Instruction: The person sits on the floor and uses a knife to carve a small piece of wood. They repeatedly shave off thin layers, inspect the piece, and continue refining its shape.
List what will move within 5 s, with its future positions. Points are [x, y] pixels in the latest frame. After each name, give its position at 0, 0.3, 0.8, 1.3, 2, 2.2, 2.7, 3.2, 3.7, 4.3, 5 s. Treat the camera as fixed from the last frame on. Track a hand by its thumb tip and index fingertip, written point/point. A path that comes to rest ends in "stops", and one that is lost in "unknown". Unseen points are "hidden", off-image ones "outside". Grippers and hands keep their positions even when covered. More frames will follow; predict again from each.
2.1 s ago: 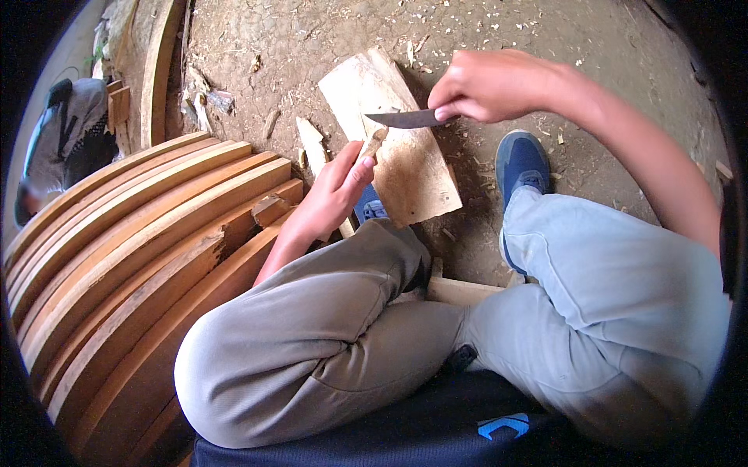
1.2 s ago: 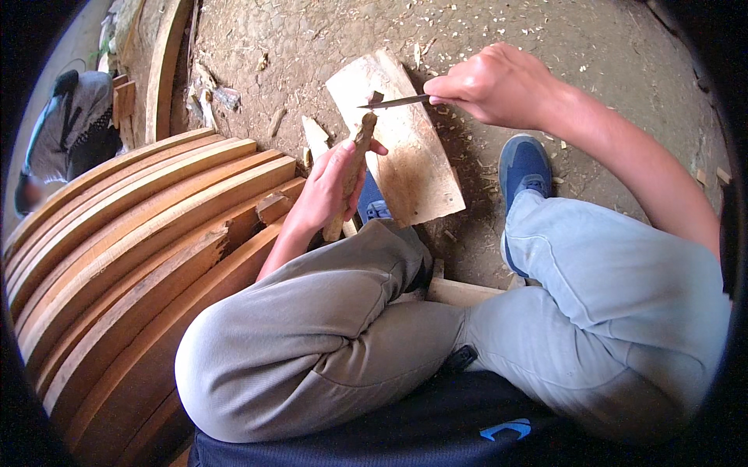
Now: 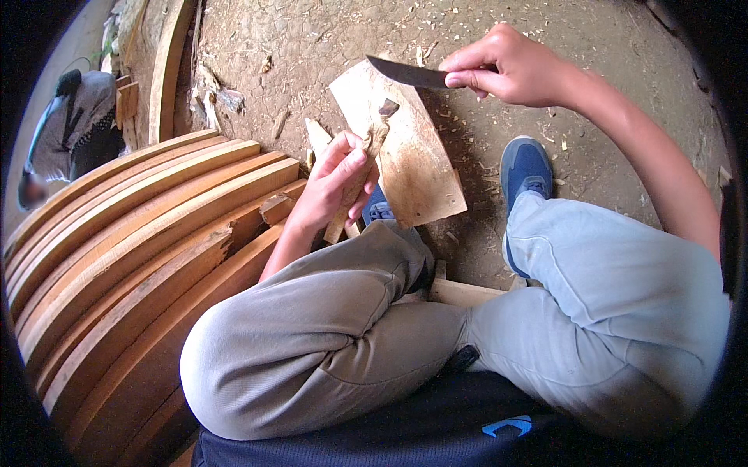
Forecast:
curved knife with wooden handle: [428, 78] [422, 109] [406, 103] [421, 105] [406, 101] [400, 104] [421, 116] [408, 107] [405, 124] [402, 109] [400, 113]
small carved wooden stick: [363, 158] [361, 163] [354, 151] [356, 156] [352, 154] [348, 145] [363, 159] [353, 165] [348, 161] [342, 159] [344, 143]
left hand: [353, 143]/[371, 154] [353, 141]/[370, 158] [374, 146]/[372, 151] [365, 155]/[374, 161] [357, 147]/[372, 150] [366, 143]/[370, 145] [371, 157]/[376, 168] [354, 147]/[372, 160] [359, 152]/[361, 172] [330, 136]/[358, 152] [344, 146]/[350, 162]
right hand: [455, 81]/[442, 76] [454, 104]/[451, 100] [458, 106]/[448, 107] [451, 105]/[444, 102] [439, 102]/[440, 98] [441, 109]/[439, 104] [456, 120]/[464, 121] [442, 106]/[446, 106] [434, 127]/[438, 127] [435, 109]/[424, 106] [442, 111]/[447, 109]

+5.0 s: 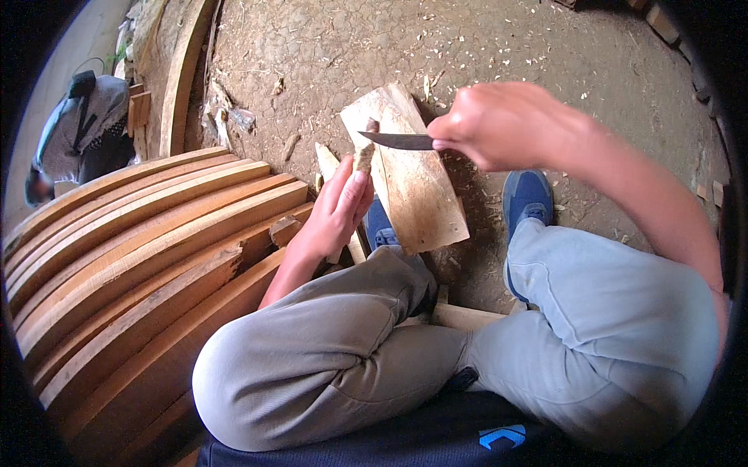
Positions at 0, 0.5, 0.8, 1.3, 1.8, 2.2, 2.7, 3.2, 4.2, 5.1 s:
curved knife with wooden handle: [416, 142] [449, 153] [455, 157] [437, 139] [414, 138] [436, 169] [413, 133] [404, 126] [439, 94] [457, 83]
small carved wooden stick: [361, 167] [387, 177] [390, 178] [376, 167] [366, 164] [374, 179] [356, 178] [352, 156] [370, 197] [388, 185]
left hand: [361, 170]/[365, 185] [384, 183]/[388, 202] [394, 186]/[389, 185] [378, 172]/[379, 185] [369, 172]/[371, 185] [375, 178]/[378, 188] [347, 167]/[371, 185] [350, 158]/[367, 174] [356, 168]/[390, 207] [387, 155]/[412, 162]
right hand: [456, 142]/[461, 140] [480, 154]/[476, 152] [481, 158]/[480, 155] [473, 142]/[475, 141] [466, 137]/[459, 136] [472, 163]/[469, 157] [454, 131]/[455, 129] [460, 132]/[452, 133] [421, 140]/[418, 107] [425, 108]/[428, 88]

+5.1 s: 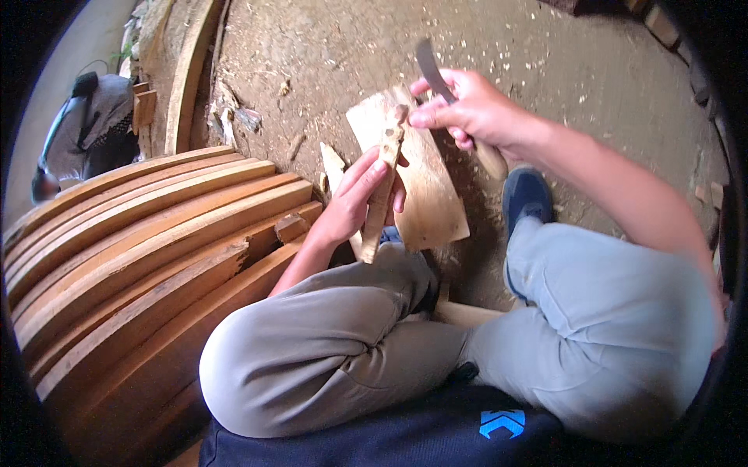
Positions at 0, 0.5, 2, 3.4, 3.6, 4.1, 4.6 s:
curved knife with wooden handle: [443, 90] [408, 182] stops
small carved wooden stick: [382, 187] [316, 141] hidden hidden hidden outside outside
left hand: [380, 158]/[404, 164] [296, 128]/[317, 117] unknown
right hand: [415, 114]/[418, 94] [419, 187]/[412, 171] outside unknown

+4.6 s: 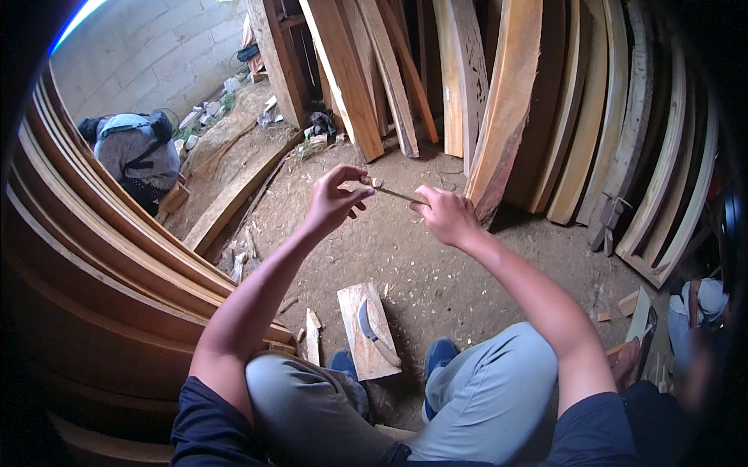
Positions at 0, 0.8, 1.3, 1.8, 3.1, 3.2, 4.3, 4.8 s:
curved knife with wooden handle: [369, 333] [369, 333] [369, 333] [369, 333] [369, 333] [369, 333] [386, 326] [392, 306]
small carved wooden stick: [400, 195] [398, 196] [375, 212] [385, 198] [389, 227] [388, 229] [323, 318] [345, 328]
left hand: [373, 189]/[366, 181] [368, 185]/[359, 176] [364, 189]/[369, 195] [383, 202]/[385, 209] [398, 237]/[380, 243] [395, 242]/[374, 245] [332, 305]/[339, 311] [343, 329]/[342, 341]
right hand: [418, 205]/[423, 198] [414, 206]/[418, 196] [381, 225]/[386, 222] [398, 171]/[389, 182] [398, 204]/[418, 225] [396, 207]/[415, 228] [404, 346]/[413, 343] [405, 316]/[418, 315]

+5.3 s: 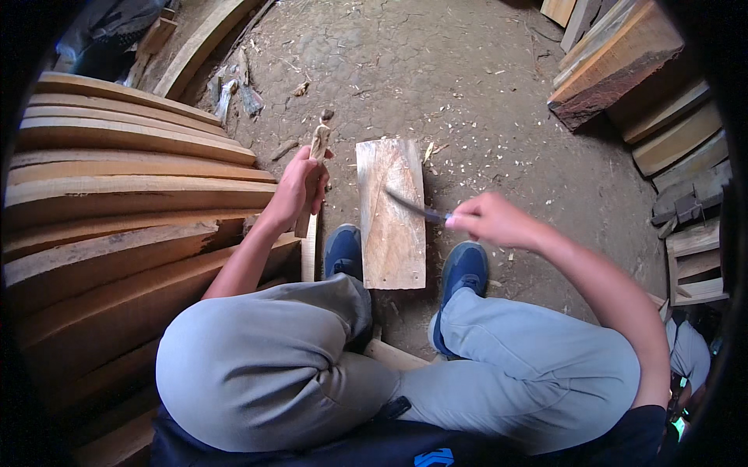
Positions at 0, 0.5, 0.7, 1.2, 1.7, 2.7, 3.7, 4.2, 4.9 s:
curved knife with wooden handle: [428, 215] [432, 223] [447, 212] [485, 184] [439, 212] [417, 223] [418, 215] [428, 232] [439, 211]
small carved wooden stick: [313, 172] [310, 168] [307, 168] [368, 212] [368, 231] [372, 225] [370, 219] [370, 226] [376, 221]
left hand: [314, 157]/[330, 159] [311, 153]/[327, 149] [311, 152]/[326, 150] [363, 214]/[362, 229] [376, 226]/[362, 255] [372, 224]/[356, 257] [365, 221]/[351, 248] [367, 229]/[359, 246] [376, 226]/[364, 240]
right hand: [452, 220]/[463, 231] [458, 219]/[466, 226] [481, 197]/[488, 204] [485, 190]/[494, 184] [465, 223]/[480, 231] [437, 232]/[450, 236] [438, 217]/[457, 224] [445, 236]/[460, 247] [451, 217]/[459, 220]

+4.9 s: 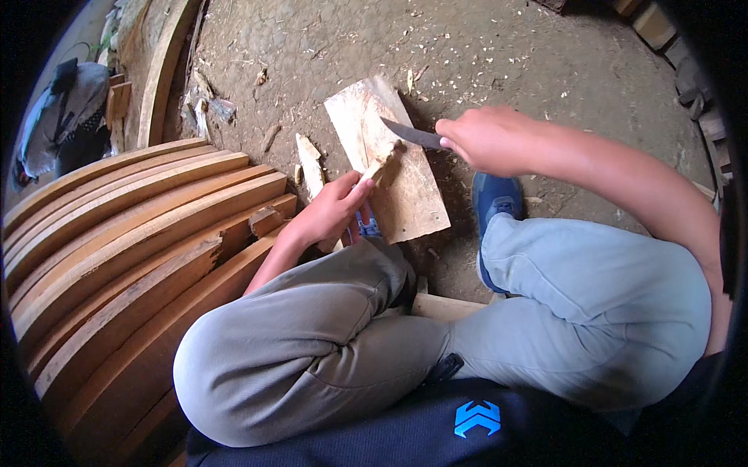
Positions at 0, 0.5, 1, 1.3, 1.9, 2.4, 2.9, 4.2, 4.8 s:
curved knife with wooden handle: [425, 139] [416, 157] [399, 153] [410, 153] [422, 151] [417, 153] [417, 153] [421, 111] [416, 122]
left hand: [369, 180]/[366, 197] [364, 177]/[362, 207] [365, 179]/[365, 206] [369, 179]/[371, 204] [374, 181]/[372, 204] [373, 180]/[374, 205] [379, 183]/[379, 198] [386, 193]/[381, 189] [387, 195]/[382, 195]
right hand: [444, 141]/[457, 140] [449, 162]/[456, 159] [450, 170]/[446, 167] [446, 154]/[451, 150] [442, 153]/[463, 149] [439, 157]/[456, 151] [457, 151]/[462, 154] [410, 143]/[425, 124] [412, 152]/[414, 151]

